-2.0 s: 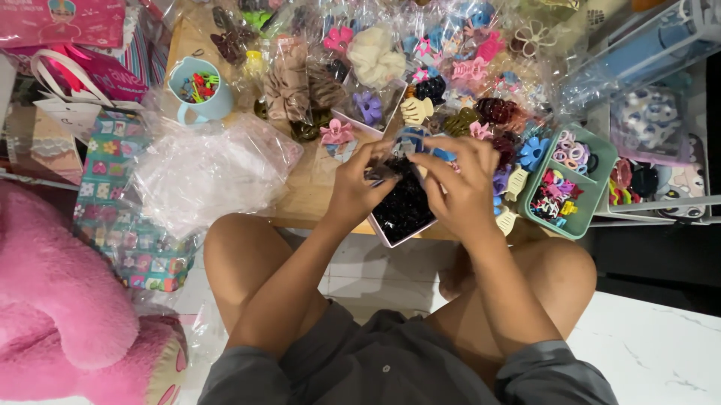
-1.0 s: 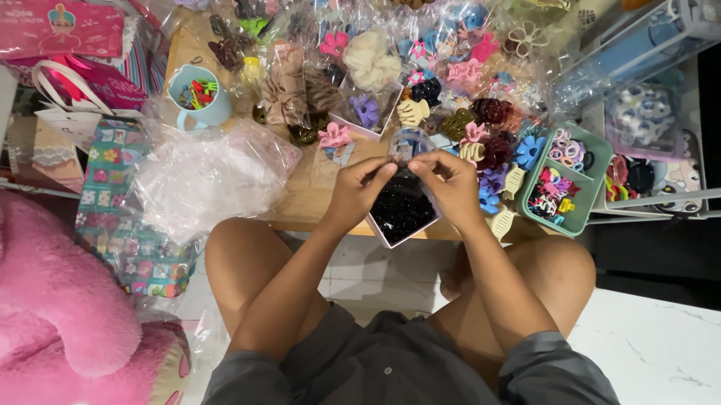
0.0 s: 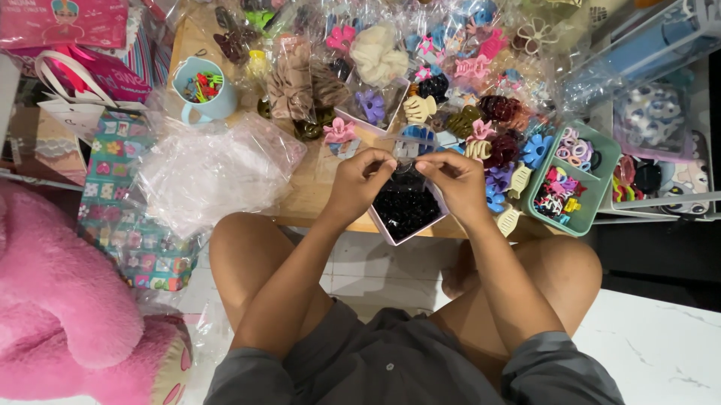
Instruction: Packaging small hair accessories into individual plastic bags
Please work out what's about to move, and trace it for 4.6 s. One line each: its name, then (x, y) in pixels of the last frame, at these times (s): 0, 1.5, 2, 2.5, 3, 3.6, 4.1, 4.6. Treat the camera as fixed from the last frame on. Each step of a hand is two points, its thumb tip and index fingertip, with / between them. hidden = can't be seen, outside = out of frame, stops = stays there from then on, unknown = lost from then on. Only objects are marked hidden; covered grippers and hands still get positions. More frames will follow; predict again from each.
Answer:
small clear bag of black hair elastics: (404, 175) (402, 170) (406, 163) (410, 171) (414, 162) (410, 159) (408, 164) (408, 165)
left hand: (392, 163)/(394, 159) (399, 183)/(396, 155) (402, 176)/(399, 154) (403, 178)/(404, 163) (398, 173)/(411, 170) (406, 173)/(399, 145) (402, 171)/(399, 149) (401, 171)/(401, 152)
right hand: (413, 165)/(416, 157) (423, 171)/(431, 151) (417, 177)/(423, 146) (411, 179)/(413, 163) (433, 169)/(424, 151) (419, 169)/(428, 145) (421, 163)/(419, 154) (422, 164)/(420, 156)

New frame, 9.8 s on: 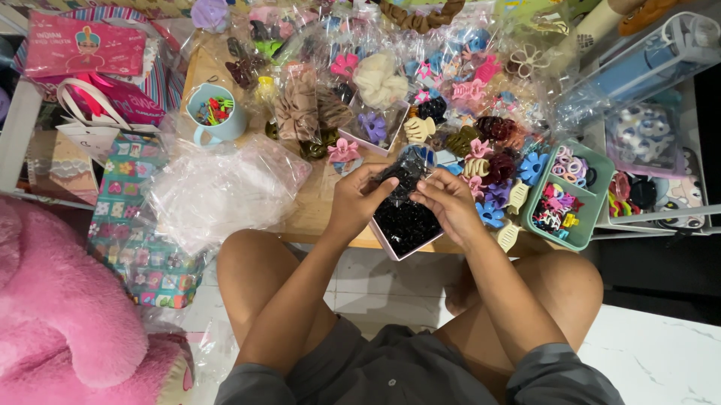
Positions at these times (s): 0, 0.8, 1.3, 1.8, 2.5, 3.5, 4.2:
small clear bag of black hair elastics: (406, 175) (407, 176) (406, 181) (403, 186) (390, 200) (393, 199) (403, 187)
left hand: (397, 180)/(393, 167) (399, 181)/(393, 167) (401, 183)/(397, 168) (396, 177)/(390, 159) (389, 176)/(389, 171) (386, 171)/(386, 164) (381, 207)/(382, 186)
right hand: (421, 184)/(422, 179) (424, 181)/(422, 175) (433, 175)/(425, 169) (427, 177)/(421, 172) (411, 188)/(408, 181) (416, 184)/(413, 179) (423, 179)/(420, 167)

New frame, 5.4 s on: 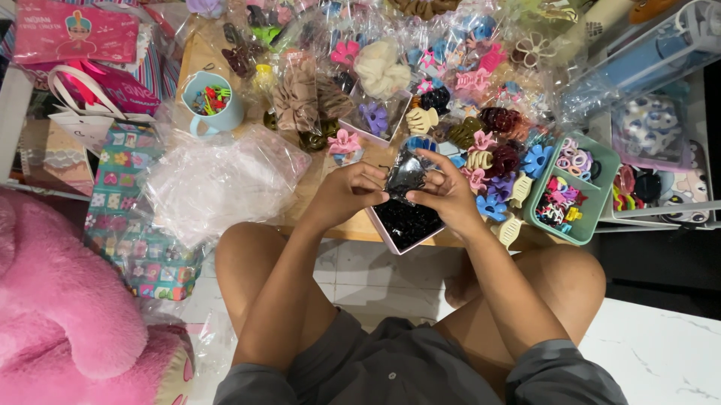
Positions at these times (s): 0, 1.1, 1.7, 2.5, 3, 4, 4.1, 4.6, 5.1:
left hand: (383, 200)/(388, 177) (394, 183)/(389, 172) (393, 180)/(388, 170) (392, 181)/(389, 170) (393, 182)/(389, 171) (381, 176)/(382, 159) (379, 174)/(381, 158) (384, 182)/(381, 159) (392, 184)/(384, 163)

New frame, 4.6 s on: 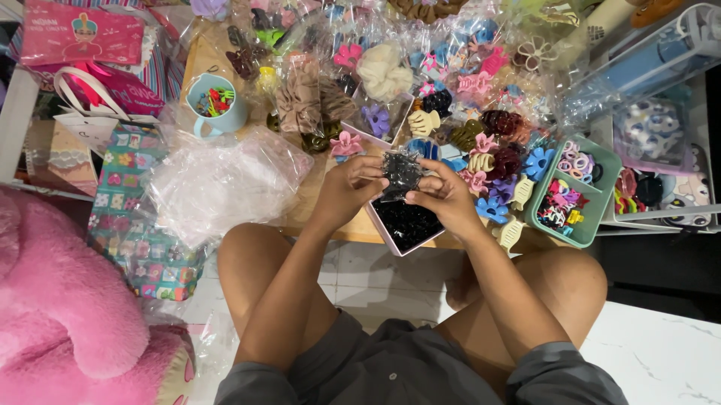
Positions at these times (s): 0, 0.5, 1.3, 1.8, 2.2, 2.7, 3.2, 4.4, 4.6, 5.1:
small clear bag of black hair elastics: (401, 173) (401, 173) (415, 44) hidden hidden hidden hidden hidden hidden hidden
small empty clear plastic bag: hidden hidden hidden hidden hidden hidden hidden (407, 171) (411, 166) (408, 188)
left hand: (386, 183)/(383, 161) (394, 186)/(386, 165) (373, 162)/(373, 145) (346, 145)/(343, 131) (277, 150)/(262, 140) (288, 164)/(282, 148) (360, 195)/(342, 172) (404, 176)/(401, 156) (403, 171)/(388, 140) (407, 185)/(405, 177)
right hand: (409, 199)/(418, 161) (409, 195)/(418, 163) (436, 60)/(459, 18) unknown

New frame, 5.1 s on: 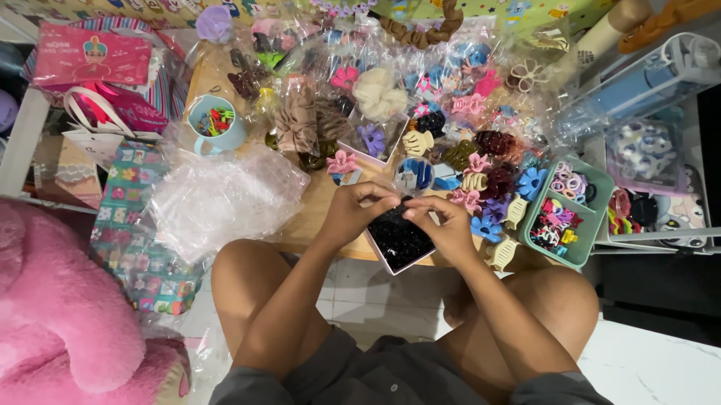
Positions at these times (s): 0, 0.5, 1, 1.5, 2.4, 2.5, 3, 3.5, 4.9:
left hand: (400, 202)/(398, 194) (404, 206)/(393, 200) (408, 209)/(406, 202) (413, 220)/(416, 214) (403, 205)/(395, 174) (404, 207)/(399, 177) (408, 201)/(406, 192) (408, 203)/(410, 187) (414, 229)/(416, 192)
right hand: (407, 212)/(408, 201) (415, 211)/(434, 181) (411, 215)/(411, 205) (417, 220)/(418, 218) (437, 201)/(430, 193) (435, 202)/(427, 192) (434, 205)/(423, 190) (446, 206)/(420, 196) (469, 204)/(401, 202)

